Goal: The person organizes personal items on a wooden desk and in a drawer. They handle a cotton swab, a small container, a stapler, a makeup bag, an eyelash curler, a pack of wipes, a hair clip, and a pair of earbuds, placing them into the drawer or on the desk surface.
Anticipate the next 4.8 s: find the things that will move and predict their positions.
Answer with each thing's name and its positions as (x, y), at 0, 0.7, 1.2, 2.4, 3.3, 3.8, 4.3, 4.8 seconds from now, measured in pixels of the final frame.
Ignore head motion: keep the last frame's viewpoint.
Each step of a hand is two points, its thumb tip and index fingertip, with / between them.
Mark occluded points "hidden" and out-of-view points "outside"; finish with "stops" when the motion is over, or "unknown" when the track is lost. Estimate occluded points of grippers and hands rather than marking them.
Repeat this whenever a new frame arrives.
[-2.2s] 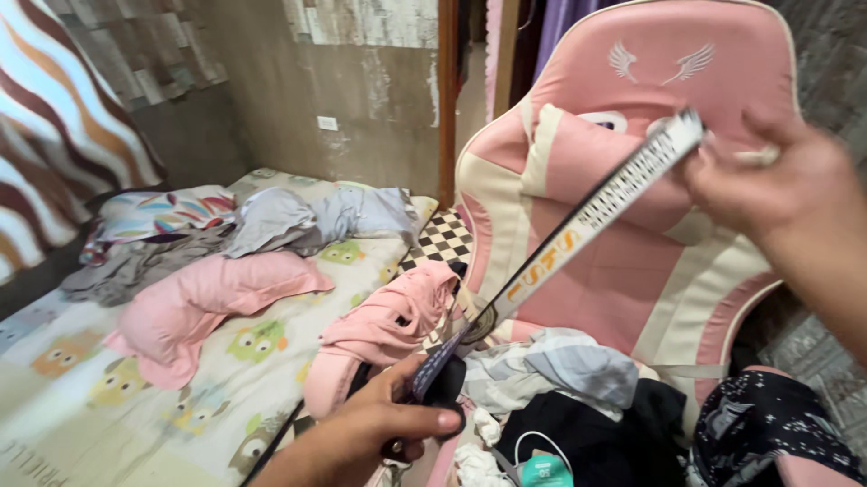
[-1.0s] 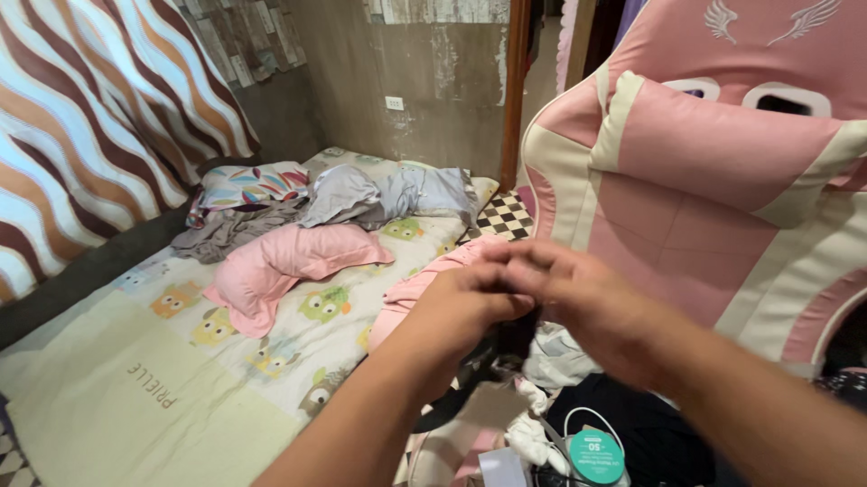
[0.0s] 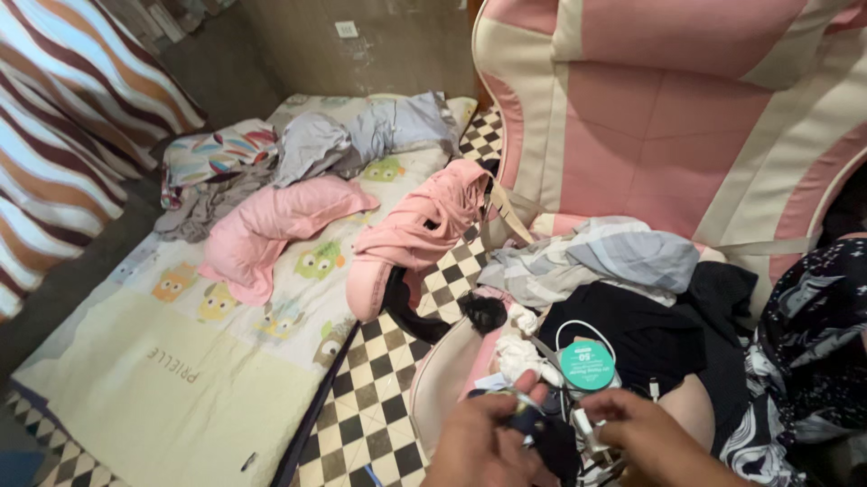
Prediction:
dark printed lanyard with ID card: (531, 419) (542, 398) (520, 400) outside outside hidden hidden hidden
small jar with teal lid: (587, 367) (587, 367) (597, 368) (292, 486) hidden hidden hidden hidden
left hand: (509, 403)/(505, 372) (521, 369)/(539, 358) (502, 378)/(511, 372) (354, 430)/(381, 408) outside unknown
right hand: (590, 430)/(584, 407) (605, 385)/(616, 389) (609, 386)/(624, 399) (373, 400)/(366, 419) outside unknown

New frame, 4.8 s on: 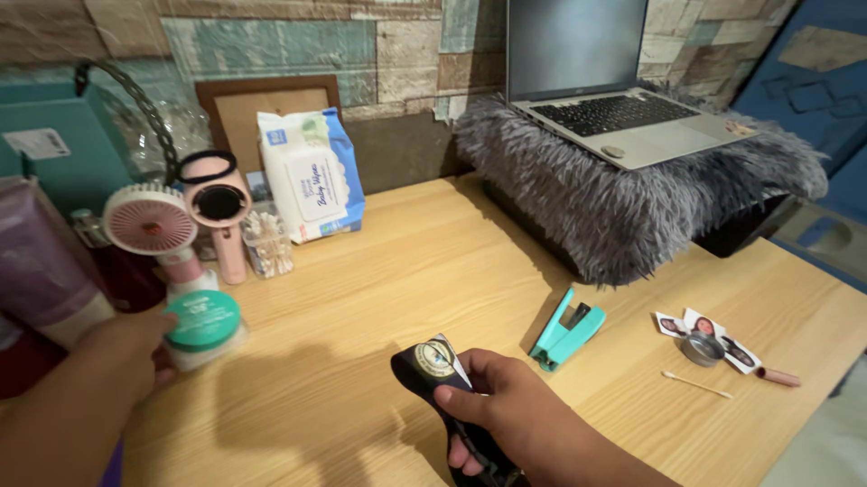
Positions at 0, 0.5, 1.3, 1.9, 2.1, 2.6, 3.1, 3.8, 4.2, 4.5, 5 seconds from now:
dark printed lanyard with ID card: (444, 392) (449, 397) (598, 339) (650, 399) (610, 384) (552, 362) (488, 368) stops
small jar with teal lid: (203, 327) (213, 329) (185, 324) stops
small ID photo: (669, 325) (669, 325) (669, 325) (669, 325) (669, 325) (669, 325) (669, 325) (624, 269) (621, 295) (656, 284) (689, 276)
pair of small ID photos: (722, 340) (722, 340) (722, 340) (722, 340) (722, 340) (722, 340) (722, 340) (693, 271) (677, 291) (700, 268) (761, 277)
left hand: (177, 316)/(173, 316) (230, 349)/(205, 316) (594, 360)/(590, 332) (567, 369)/(582, 364) (532, 329)/(551, 320) (503, 321)/(494, 317) (618, 295)/(618, 285) (590, 289)/(583, 287) (586, 308)/(576, 321) (610, 294)/(597, 303) (618, 285)/(620, 299)
right hand: (439, 394)/(439, 394) (438, 393)/(436, 393) (587, 315)/(580, 324) (703, 450)/(696, 432) (649, 466)/(627, 418) (660, 387)/(645, 369) (702, 317)/(697, 307) (656, 290)/(646, 287) (637, 320)/(629, 291) (645, 282)/(640, 277) (639, 276)/(633, 274)

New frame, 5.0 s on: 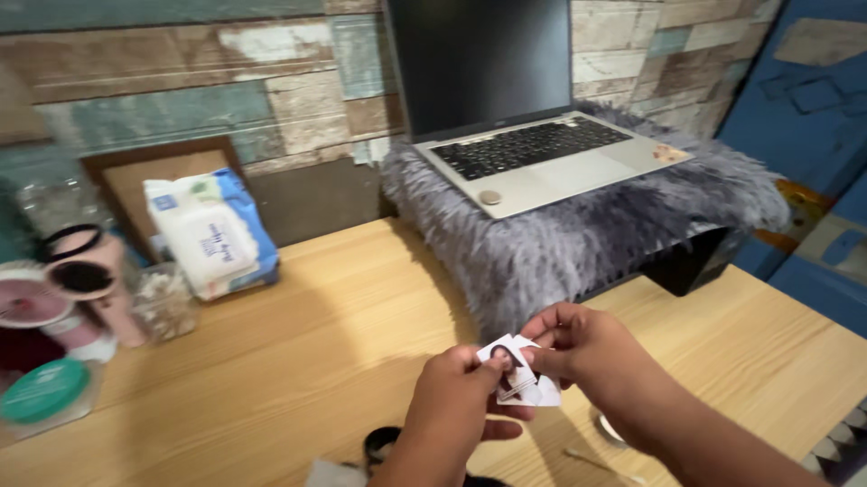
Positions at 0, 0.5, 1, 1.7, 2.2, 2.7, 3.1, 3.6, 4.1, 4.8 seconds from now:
small ID photo: (505, 365) (380, 456) (382, 481) outside outside hidden hidden hidden hidden hidden
pair of small ID photos: (539, 379) (407, 463) outside outside outside hidden hidden hidden hidden hidden
left hand: (501, 359)/(510, 373) (385, 432)/(405, 445) (387, 465)/(401, 474) (348, 482)/(341, 485) outside unknown
right hand: (521, 350)/(522, 345) outside/(409, 416) outside/(419, 456) outside/(342, 452) outside unknown

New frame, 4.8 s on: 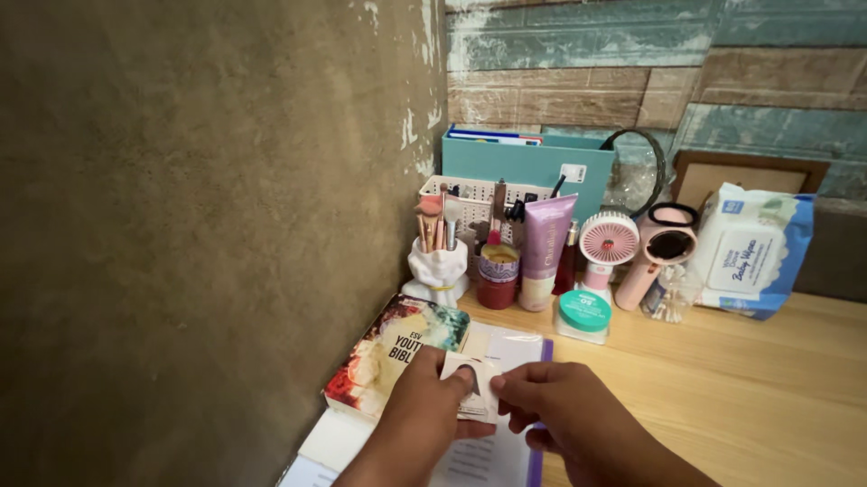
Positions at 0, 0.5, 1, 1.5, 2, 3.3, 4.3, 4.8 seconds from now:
small ID photo: (469, 386) (479, 400) (489, 408) (443, 303) (450, 215) (457, 348) (454, 391) hidden
pair of small ID photos: hidden hidden hidden (490, 310) (477, 211) hidden hidden hidden
colorful Youth Bible: (396, 354) (396, 354) (396, 354) (396, 354) (396, 354) (316, 363) outside (413, 472)
left hand: (471, 361)/(469, 362) (435, 413)/(437, 374) (441, 412)/(440, 402) (436, 284)/(434, 289) (440, 212)/(435, 213) (408, 387)/(390, 332) (400, 380)/(403, 357) (418, 423)/(419, 410)
right hand: (492, 379)/(501, 403) (506, 398)/(507, 417) (515, 406)/(515, 424) (515, 312)/(512, 323) (486, 205)/(489, 228) (470, 339)/(483, 356) (460, 382)/(468, 382) (468, 385)/(472, 395)

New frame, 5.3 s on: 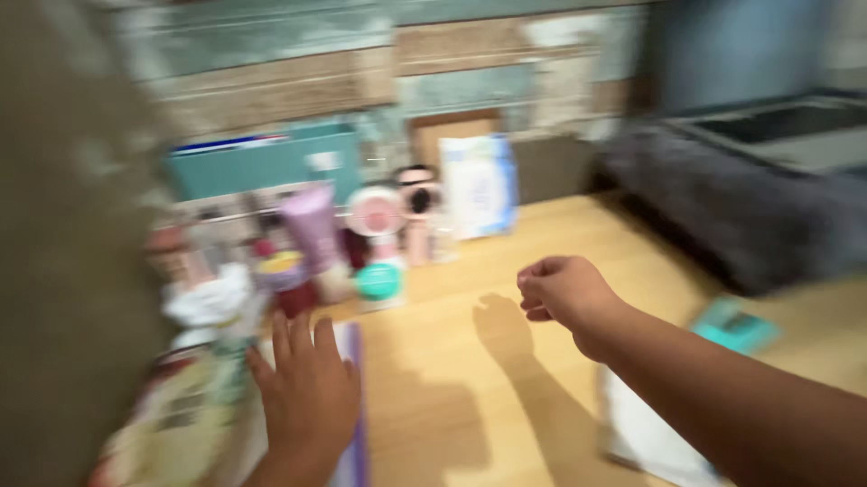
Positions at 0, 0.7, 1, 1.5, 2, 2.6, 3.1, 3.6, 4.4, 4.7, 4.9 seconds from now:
left hand: (343, 360)/(323, 321) (857, 421)/(849, 348) outside unknown
right hand: (521, 280)/(519, 287) outside outside unknown

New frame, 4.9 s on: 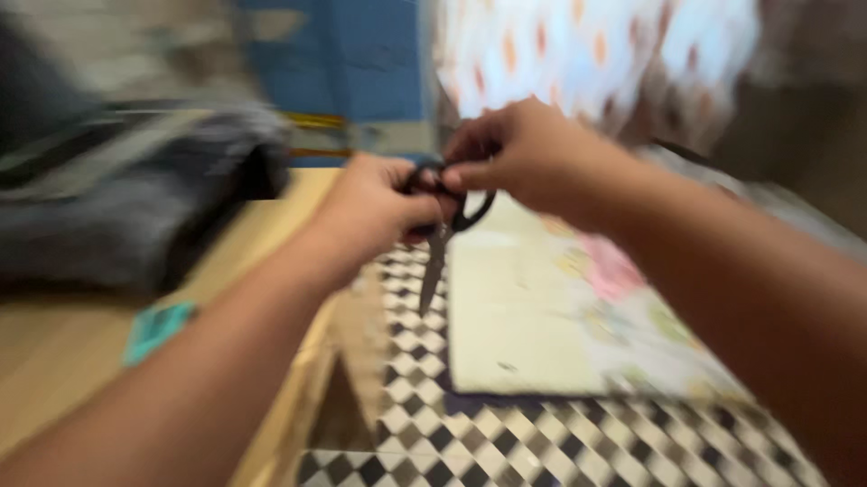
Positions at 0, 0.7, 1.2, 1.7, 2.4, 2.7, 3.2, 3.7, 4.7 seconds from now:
black-handled scissors: (442, 223) (367, 318) (400, 338) (383, 325) outside hidden outside hidden hidden
left hand: (454, 203)/(451, 208) (365, 287)/(366, 295) (405, 307)/(405, 315) (373, 303)/(380, 307) outside unknown
right hand: (454, 180)/(457, 174) (370, 256)/(351, 244) (412, 265)/(394, 262) (399, 295)/(388, 273) outside outside outside outside outside

